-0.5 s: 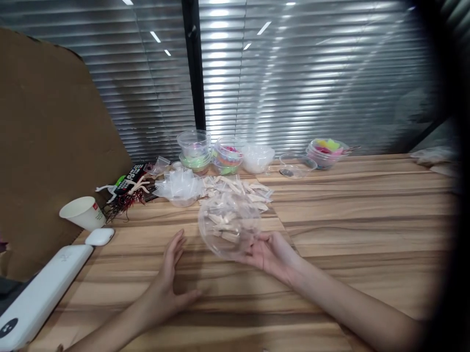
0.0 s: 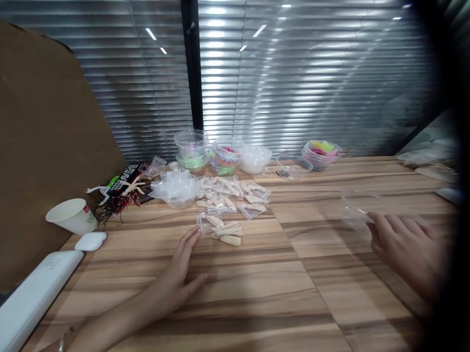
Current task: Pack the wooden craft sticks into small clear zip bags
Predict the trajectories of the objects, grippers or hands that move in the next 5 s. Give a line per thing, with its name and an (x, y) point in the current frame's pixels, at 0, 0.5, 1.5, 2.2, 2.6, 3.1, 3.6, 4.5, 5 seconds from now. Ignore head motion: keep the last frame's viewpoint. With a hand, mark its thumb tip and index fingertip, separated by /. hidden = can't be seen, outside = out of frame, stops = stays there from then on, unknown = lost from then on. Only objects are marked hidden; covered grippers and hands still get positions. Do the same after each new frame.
clear plastic bowl: (345, 222) (423, 218) stops
beige stick bundle: (230, 240) (230, 240) (233, 224) (230, 232) (239, 223) (241, 226) (241, 243) stops
beige stick bundle: (231, 231) (231, 231) (241, 221) (236, 227) (246, 218) (248, 220) (248, 229) stops
small clear zip bag: hidden hidden hidden hidden hidden hidden (180, 199) (213, 253) (216, 262)
left hand: (203, 272)/(202, 232) (208, 241)/(219, 226) (209, 230)/(217, 223) (198, 223)/(204, 213) (178, 204)/(181, 195) (179, 194)/(176, 178) (176, 209)/(176, 199) (203, 249)/(205, 260) (208, 256)/(212, 251)

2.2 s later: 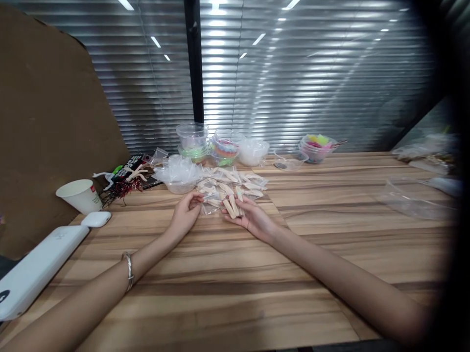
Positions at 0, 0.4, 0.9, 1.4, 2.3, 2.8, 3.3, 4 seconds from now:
beige stick bundle: (228, 208) (237, 201) (239, 207) stops
beige stick bundle: (234, 205) (244, 199) (246, 203) stops
small clear zip bag: hidden hidden hidden (183, 176) (212, 229) (215, 235) (220, 243) (214, 240)
left hand: (198, 205)/(204, 197) (179, 185)/(183, 177) (181, 179)/(178, 165) (178, 183)/(178, 176) (203, 223)/(204, 235) (207, 229)/(211, 228) (211, 233)/(208, 236) (209, 230)/(207, 235)
right hand: (237, 201)/(231, 199) (234, 205)/(239, 192) (242, 209)/(241, 190) (253, 268)/(232, 243) (229, 217)/(225, 220) (222, 243)/(219, 231) (229, 227)/(227, 232) (225, 232)/(228, 235)

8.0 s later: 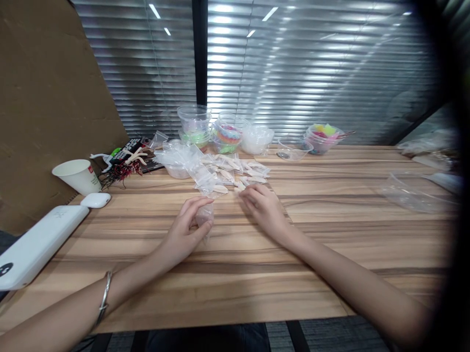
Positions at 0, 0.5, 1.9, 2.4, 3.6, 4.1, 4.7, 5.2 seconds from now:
beige stick bundle: (240, 194) (229, 203) (232, 214) (226, 215) (218, 225) (218, 228) (220, 230) (222, 224)
small clear zip bag: (204, 218) (203, 216) (209, 226) (207, 225) (211, 226) (211, 227) (219, 238) (224, 230)
left hand: (210, 220)/(214, 201) (211, 221)/(214, 202) (218, 236)/(216, 201) (217, 231)/(211, 197) (218, 237)/(217, 202) (220, 240)/(214, 197) (220, 255)/(227, 222) (219, 239)/(224, 214)
right hand: (246, 200)/(240, 198) (240, 209)/(229, 203) (233, 213)/(233, 205) (237, 213)/(231, 210) (231, 229)/(229, 221) (231, 233)/(234, 230) (233, 236)/(235, 235) (237, 224)/(237, 223)

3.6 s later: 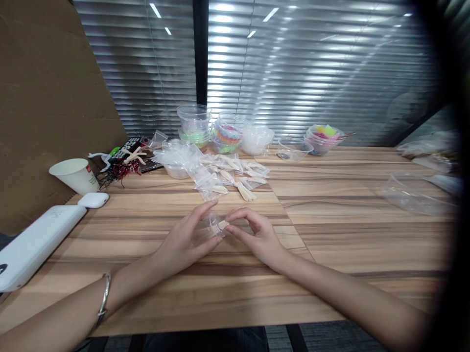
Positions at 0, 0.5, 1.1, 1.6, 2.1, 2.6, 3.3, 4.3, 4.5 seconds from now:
beige stick bundle: (217, 227) (217, 229) (219, 232) (221, 225) (216, 215) (215, 218) (215, 223) stops
small clear zip bag: (210, 227) (211, 228) (219, 239) (223, 231) (218, 216) (220, 218) (221, 224) stops
left hand: (217, 238)/(217, 203) (219, 242)/(214, 198) (219, 257)/(227, 224) (218, 240)/(224, 215) (202, 210)/(203, 201) (203, 211)/(209, 203) (215, 225)/(213, 207) (214, 223)/(210, 207) (216, 225)/(209, 213)
right hand: (230, 230)/(228, 223) (230, 234)/(233, 231) (232, 238)/(234, 237) (237, 226)/(237, 224) (240, 217)/(240, 216) (240, 220)/(237, 219) (238, 222)/(238, 219) (234, 218)/(231, 217) (234, 218)/(234, 217)

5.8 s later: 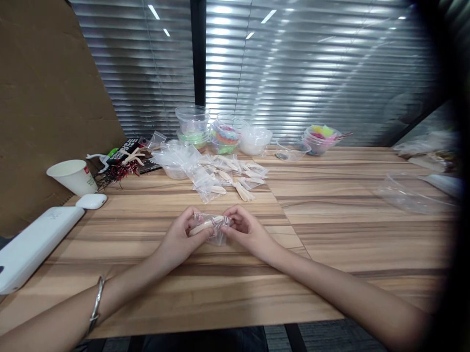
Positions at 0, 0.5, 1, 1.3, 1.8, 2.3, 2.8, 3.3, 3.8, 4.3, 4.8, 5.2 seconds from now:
beige stick bundle: (206, 226) (223, 253) (220, 267) (215, 247) (224, 254) (223, 258) (224, 262) (222, 254) (223, 249) (222, 258) (225, 266) (220, 246)
small clear zip bag: (211, 228) (223, 251) (219, 263) (215, 242) (221, 249) (220, 253) (221, 257) (219, 247) (221, 242) (219, 252) (223, 260) (218, 239)
left hand: (215, 228)/(203, 223) (216, 231)/(211, 220) (218, 237)/(215, 240) (206, 223)/(204, 225) (215, 232)/(212, 236) (214, 236)/(212, 241) (219, 241)/(216, 248) (216, 231)/(213, 241) (214, 227)/(212, 235) (213, 230)/(211, 241) (218, 239)/(213, 251) (209, 221)/(204, 233)
right hand: (223, 228)/(224, 218) (226, 227)/(229, 230) (219, 239)/(217, 241) (223, 230)/(225, 235) (225, 231)/(229, 237) (221, 239)/(221, 242) (221, 244)/(221, 245) (223, 231)/(222, 235) (227, 224)/(233, 232) (222, 232)/(222, 233) (220, 243)/(222, 245) (225, 225)/(225, 233)

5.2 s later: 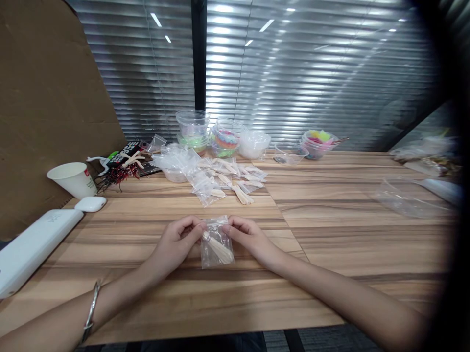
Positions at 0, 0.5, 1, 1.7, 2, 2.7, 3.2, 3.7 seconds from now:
beige stick bundle: (219, 249) (221, 247) (217, 250) (216, 227) (218, 227) (214, 227) (216, 224) (240, 191)
small clear zip bag: (217, 242) (218, 241) (214, 243) (211, 222) (212, 223) (210, 223) (215, 221) (243, 189)
left hand: (208, 224)/(203, 236) (215, 232)/(217, 230) (212, 232)/(212, 238) (206, 221)/(207, 223) (209, 222)/(205, 238) (208, 223)/(201, 240) (213, 226)/(207, 243) (215, 234)/(210, 245)
right hand: (224, 228)/(224, 237) (224, 228)/(230, 237) (223, 230)/(227, 241) (223, 229)/(226, 241) (225, 228)/(229, 241) (224, 229)/(227, 242) (227, 227)/(234, 239) (245, 199)/(239, 206)

